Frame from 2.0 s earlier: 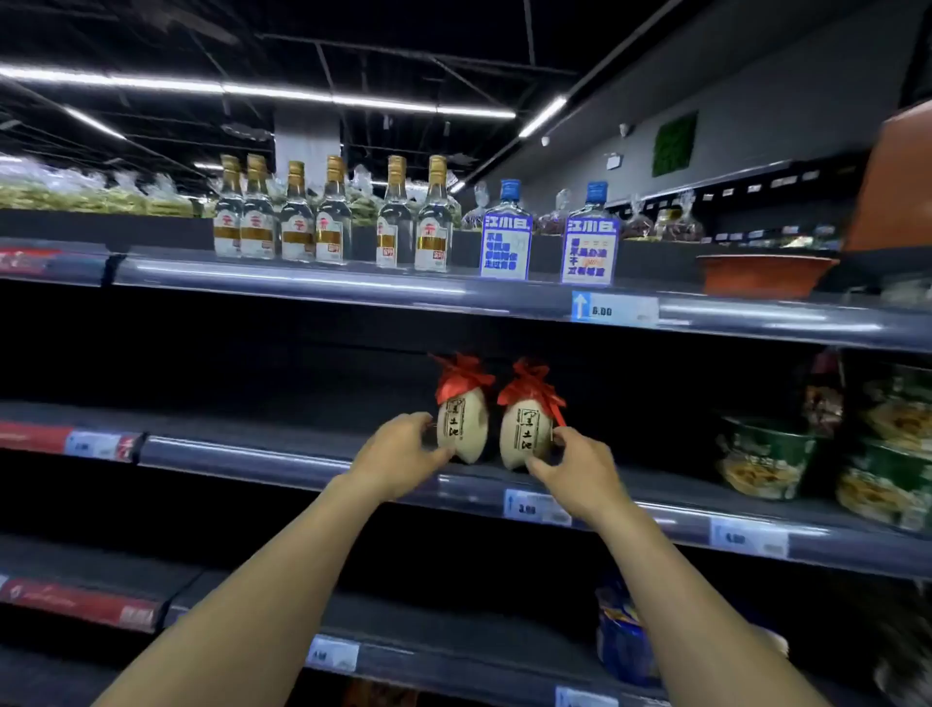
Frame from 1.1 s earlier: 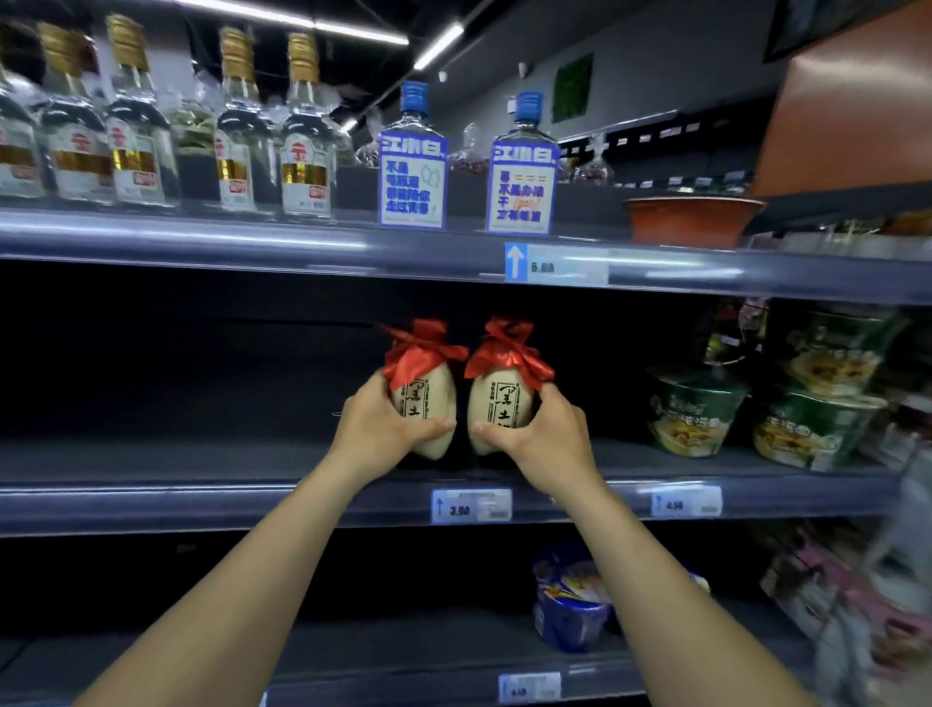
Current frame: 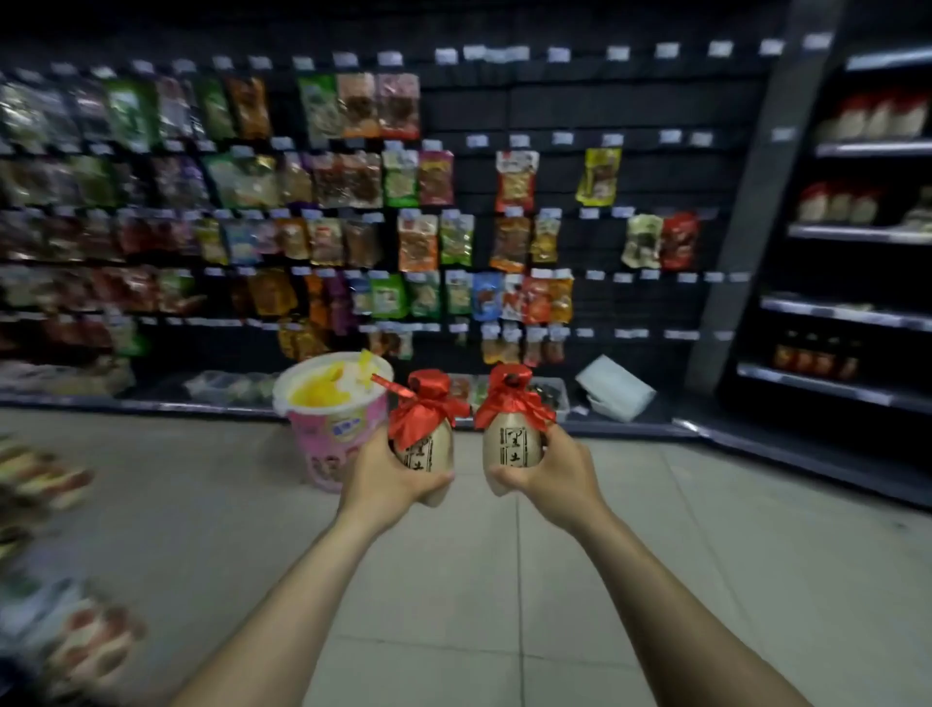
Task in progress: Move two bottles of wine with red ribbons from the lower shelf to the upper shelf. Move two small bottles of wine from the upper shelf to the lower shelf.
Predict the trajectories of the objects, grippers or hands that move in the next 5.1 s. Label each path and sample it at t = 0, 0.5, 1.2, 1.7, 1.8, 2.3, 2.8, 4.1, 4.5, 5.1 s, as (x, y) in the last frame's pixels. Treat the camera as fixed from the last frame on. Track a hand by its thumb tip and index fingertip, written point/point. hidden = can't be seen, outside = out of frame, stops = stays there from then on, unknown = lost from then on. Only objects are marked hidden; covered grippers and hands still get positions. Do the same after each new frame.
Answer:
cream ceramic wine bottle with red ribbon: (425, 439) (643, 347) (796, 284) (833, 252) (838, 247) (857, 207) (844, 206) (835, 211) (833, 211) (825, 212)
cream ceramic wine bottle with red ribbon: (513, 431) (706, 346) (854, 278) (881, 245) (883, 240) (898, 199) (882, 197) (872, 201) stops
left hand: (453, 482)/(422, 439) (662, 365)/(638, 342) (820, 293)/(793, 281) (855, 258)/(832, 249) (859, 254)/(838, 243) (879, 210)/(860, 207) (865, 208)/(847, 201) (846, 213)/(809, 195) (843, 212)/(806, 196) (843, 253)/(828, 244)
right hand: (492, 473)/(520, 442) (684, 373)/(706, 361) (831, 300)/(851, 293) (864, 262)/(877, 259) (866, 257)/(878, 255) (879, 214)/(891, 210) (864, 212)/(878, 207) (857, 216)/(871, 213) (854, 217)/(869, 211) (862, 246)/(863, 238)

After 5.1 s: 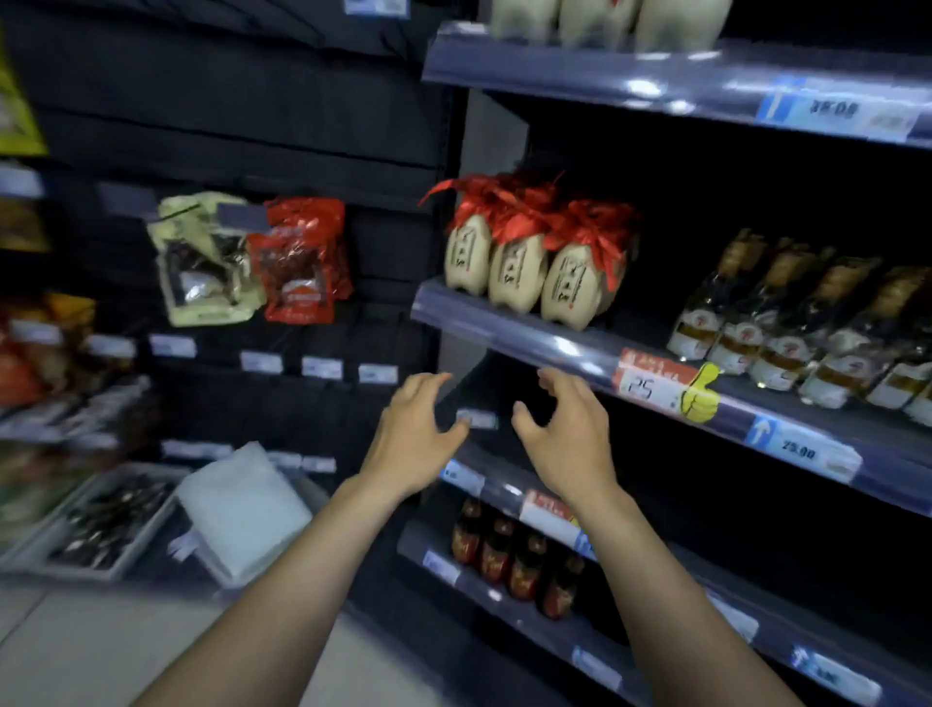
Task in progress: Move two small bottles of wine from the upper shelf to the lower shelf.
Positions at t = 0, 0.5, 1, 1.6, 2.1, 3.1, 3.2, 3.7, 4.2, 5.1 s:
left hand: (465, 420)/(448, 377) outside unknown
right hand: (518, 408)/(539, 377) outside unknown

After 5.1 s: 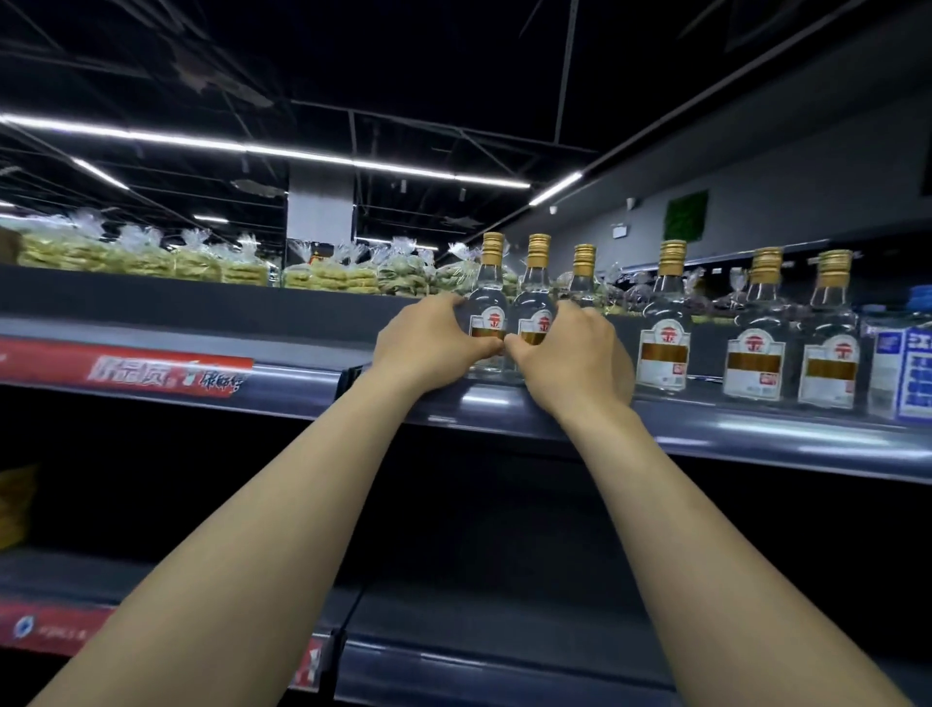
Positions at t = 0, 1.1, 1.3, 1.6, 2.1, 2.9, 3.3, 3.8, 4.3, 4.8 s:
small clear bottle with gold cap: (488, 316) (767, 337) outside hidden hidden hidden hidden hidden hidden hidden
small clear bottle with gold cap: (534, 316) (883, 340) outside hidden hidden hidden hidden hidden hidden hidden
left hand: (508, 335)/(463, 295) (817, 390)/(747, 342) outside unknown
right hand: (509, 328)/(550, 326) (813, 375)/(883, 390) outside unknown

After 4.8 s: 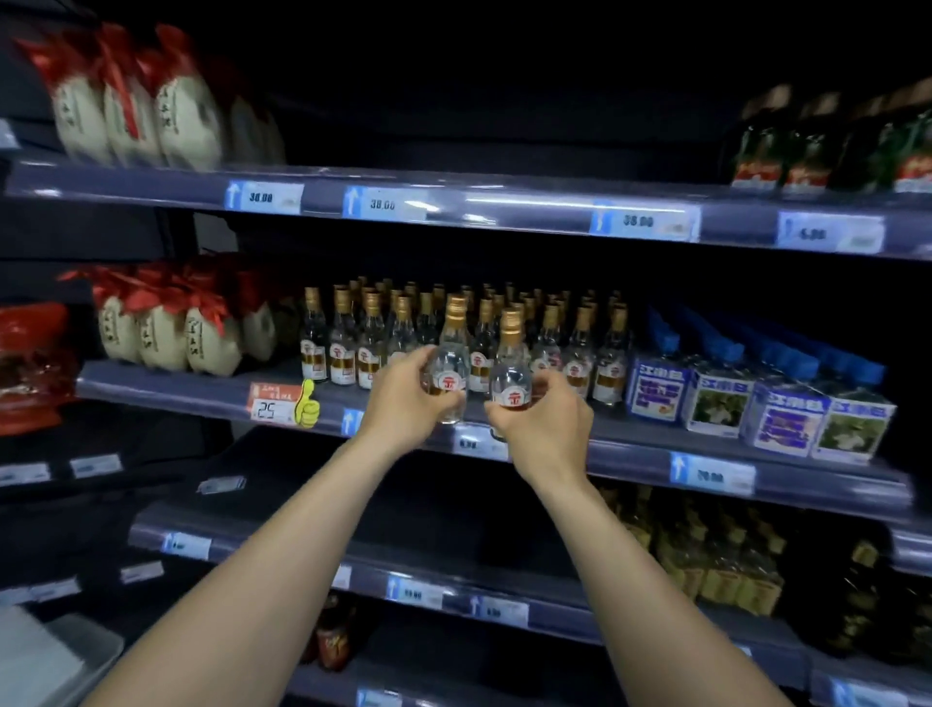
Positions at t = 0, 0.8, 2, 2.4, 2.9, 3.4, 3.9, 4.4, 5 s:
small clear bottle with gold cap: (450, 372) (449, 362) (429, 358) (431, 361) hidden hidden hidden hidden hidden
small clear bottle with gold cap: (510, 385) (486, 366) (461, 362) (462, 364) hidden hidden hidden hidden hidden
left hand: (467, 392)/(437, 346) (462, 384)/(432, 349) (425, 377)/(396, 372) (383, 488)/(367, 487) outside unknown
right hand: (485, 401)/(521, 383) (461, 381)/(495, 370) (453, 379)/(484, 366) (416, 485)/(426, 472) outside unknown

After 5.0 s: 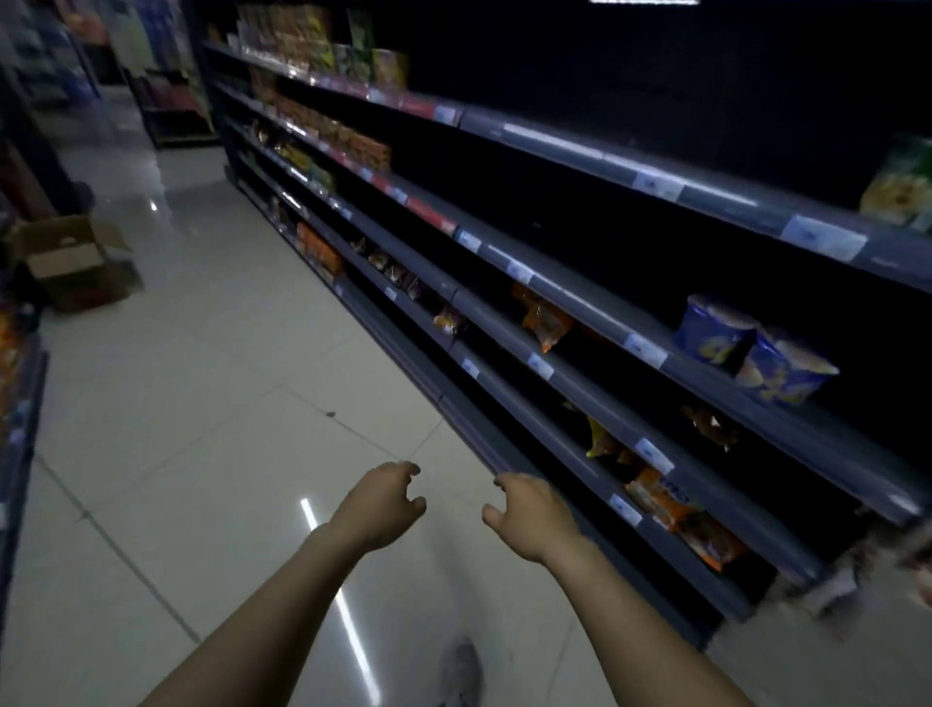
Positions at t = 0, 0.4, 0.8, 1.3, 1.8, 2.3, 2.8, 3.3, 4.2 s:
left hand: (423, 499)/(413, 468) (460, 239)/(457, 226) (496, 90)/(499, 72) outside outside outside outside outside unknown
right hand: (484, 505)/(500, 480) (498, 244)/(511, 245) (526, 92)/(545, 82) outside outside outside outside outside unknown

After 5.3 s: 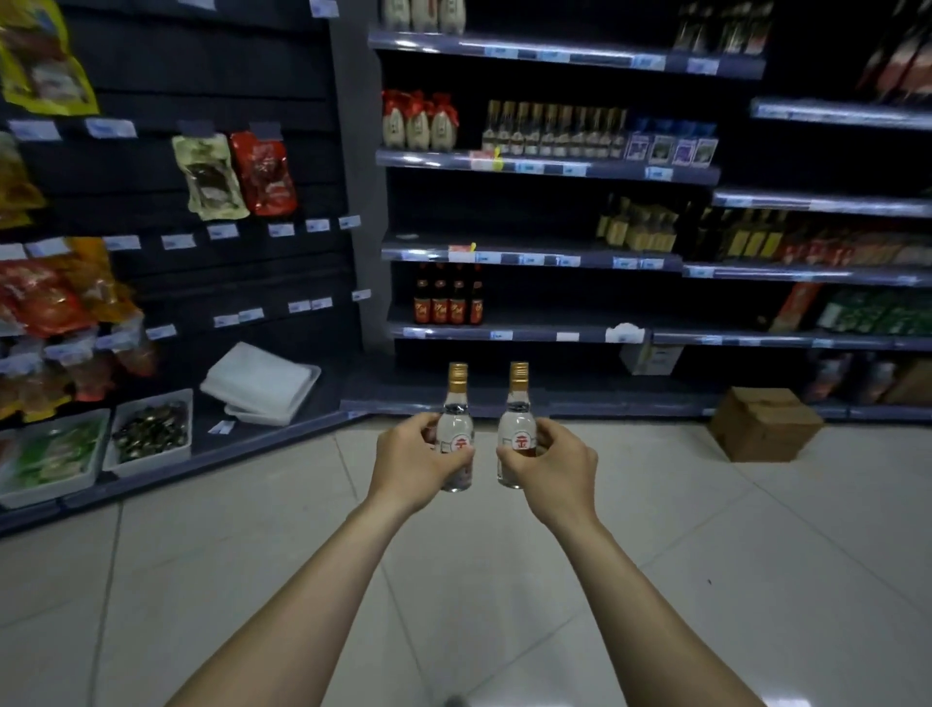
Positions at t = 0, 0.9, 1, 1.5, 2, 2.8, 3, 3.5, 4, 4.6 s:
small clear bottle with gold cap: (456, 436) (581, 205) (583, 194) (582, 139) (585, 142) (576, 142) (575, 141) (573, 141) (573, 141) hidden
small clear bottle with gold cap: (517, 436) (611, 211) (611, 199) (604, 144) (598, 144) (590, 143) (588, 142) (588, 141) (588, 141) hidden
left hand: (476, 451)/(457, 423) (588, 215)/(590, 192) (590, 203)/(591, 184) (591, 141)/(584, 135) (592, 144)/(583, 141) (578, 155)/(573, 153) (578, 150)/(566, 151) (578, 149)/(567, 147) (533, 240)/(525, 233) (470, 447)/(446, 467)
right hand: (496, 452)/(514, 432) (600, 224)/(607, 209) (599, 213)/(607, 194) (595, 151)/(604, 139) (591, 148)/(602, 139) (585, 152)/(593, 146) (584, 151)/(591, 146) (591, 150)/(598, 142) (539, 231)/(536, 227) (461, 423)/(436, 424)

